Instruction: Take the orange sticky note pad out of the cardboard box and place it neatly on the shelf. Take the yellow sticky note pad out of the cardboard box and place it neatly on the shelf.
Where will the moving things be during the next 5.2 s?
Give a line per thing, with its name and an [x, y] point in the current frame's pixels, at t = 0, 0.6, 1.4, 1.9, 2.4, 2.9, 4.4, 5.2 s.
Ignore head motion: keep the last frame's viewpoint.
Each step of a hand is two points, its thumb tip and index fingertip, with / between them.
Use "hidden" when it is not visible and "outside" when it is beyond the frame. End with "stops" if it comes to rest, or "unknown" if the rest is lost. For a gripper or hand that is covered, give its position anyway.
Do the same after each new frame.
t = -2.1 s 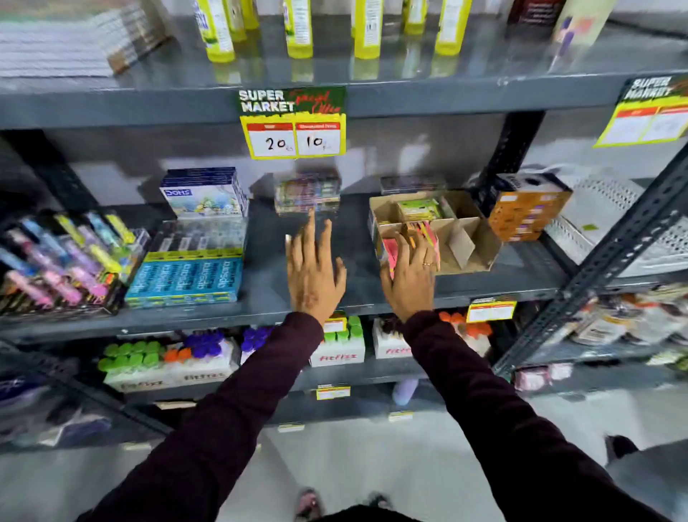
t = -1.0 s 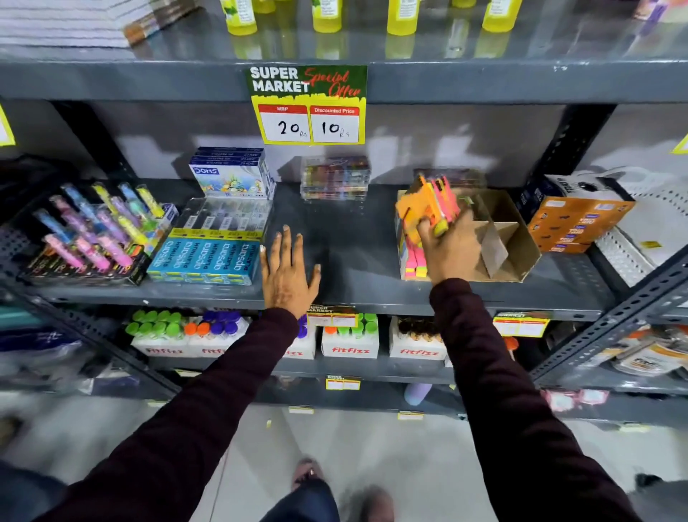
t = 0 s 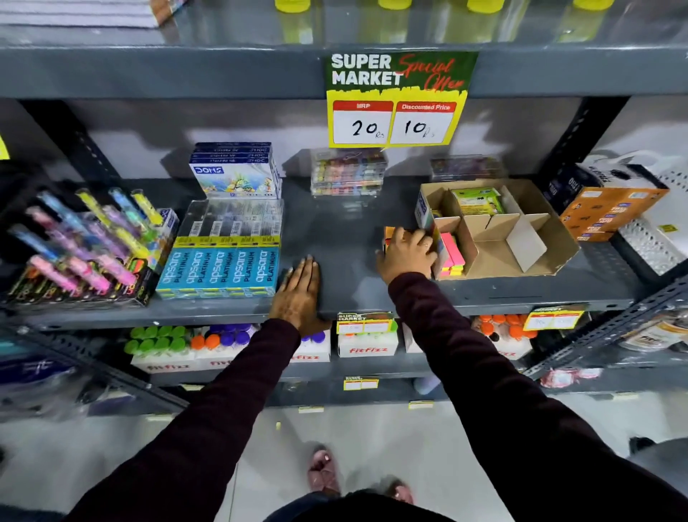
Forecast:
orange sticky note pad: [390, 238] [328, 223] [312, 197] stops
yellow sticky note pad: [399, 261] [410, 256] [410, 256] [386, 224] [366, 221] [374, 220] stops
pink sticky note pad: hidden hidden hidden [420, 258] [407, 252] [393, 245] [340, 264] [340, 264]
yellow sticky note pad: hidden hidden hidden hidden hidden hidden [405, 256] [391, 249]
left hand: [335, 320]/[311, 260] [329, 305]/[310, 260] [334, 316]/[310, 260] [335, 318]/[310, 259] [335, 317]/[310, 260] [329, 309]/[310, 259] [329, 305]/[310, 259] [333, 322]/[309, 266]
right hand: [381, 249]/[405, 235] [326, 243]/[353, 223] [351, 245]/[374, 225] [372, 236]/[388, 211] [364, 228]/[386, 213] [386, 256]/[406, 242] [321, 230]/[341, 202] [376, 261]/[402, 237]

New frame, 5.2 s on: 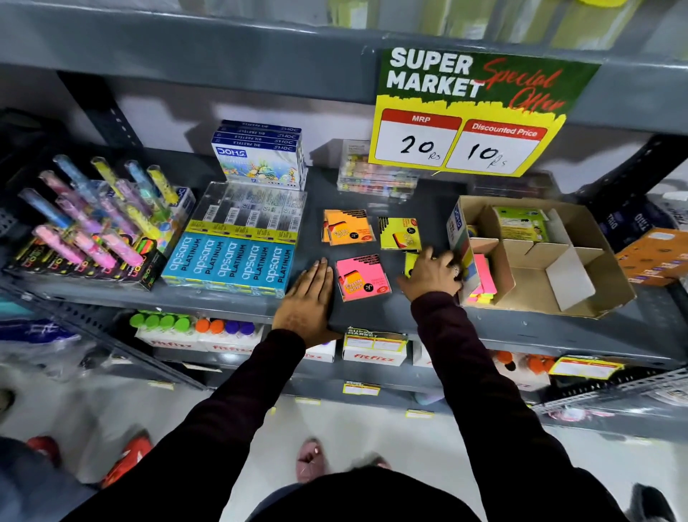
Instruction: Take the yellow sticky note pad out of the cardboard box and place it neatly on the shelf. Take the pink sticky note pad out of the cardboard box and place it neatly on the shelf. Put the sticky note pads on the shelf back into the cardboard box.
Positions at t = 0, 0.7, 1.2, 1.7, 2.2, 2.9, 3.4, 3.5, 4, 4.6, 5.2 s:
pink sticky note pad: [362, 278] [362, 278] [362, 278] [344, 275] hidden hidden hidden hidden hidden hidden hidden
yellow sticky note pad: [416, 265] [398, 231] [398, 231] [398, 231] [398, 231] [398, 231] [396, 229] [395, 227] [464, 227] [525, 275] [526, 283]
pink sticky note pad: hidden [409, 280] [377, 254] [354, 274] [528, 258] [513, 285] [524, 289] [524, 289] [524, 289] hidden hidden
left hand: [342, 334]/[325, 270] [345, 329]/[326, 264] [344, 328]/[327, 265] [340, 332]/[326, 265] [342, 327]/[325, 267] [345, 332]/[327, 266] [348, 328]/[328, 265] [348, 328]/[327, 265] [342, 327]/[326, 267] [345, 335]/[326, 267] [342, 320]/[327, 265]
right hand: [399, 275]/[431, 252] [394, 255]/[426, 243] [359, 270]/[391, 238] [338, 292]/[379, 254] [500, 270]/[572, 258] [525, 269]/[537, 266] [375, 246]/[407, 230] [373, 246]/[406, 228] [453, 251]/[507, 238] [524, 278]/[535, 274] [342, 230]/[378, 220]

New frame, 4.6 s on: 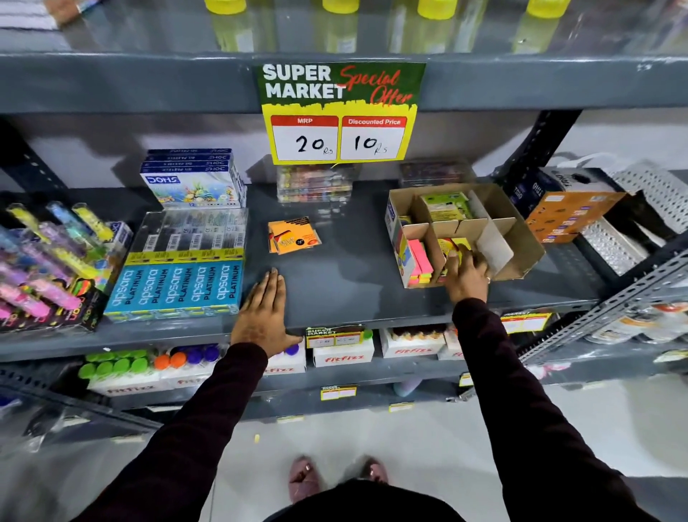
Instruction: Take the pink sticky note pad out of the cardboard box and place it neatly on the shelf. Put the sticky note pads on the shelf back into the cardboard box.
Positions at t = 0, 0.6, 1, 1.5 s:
orange sticky note pad: [296, 235] [294, 235] [288, 231] [454, 224]
left hand: [306, 338]/[277, 276] [301, 324]/[277, 274] [292, 315]/[276, 273] [299, 328]/[277, 277]
right hand: [455, 253]/[464, 248] [286, 238]/[321, 224] [274, 249]/[312, 220] [430, 238]/[482, 230]

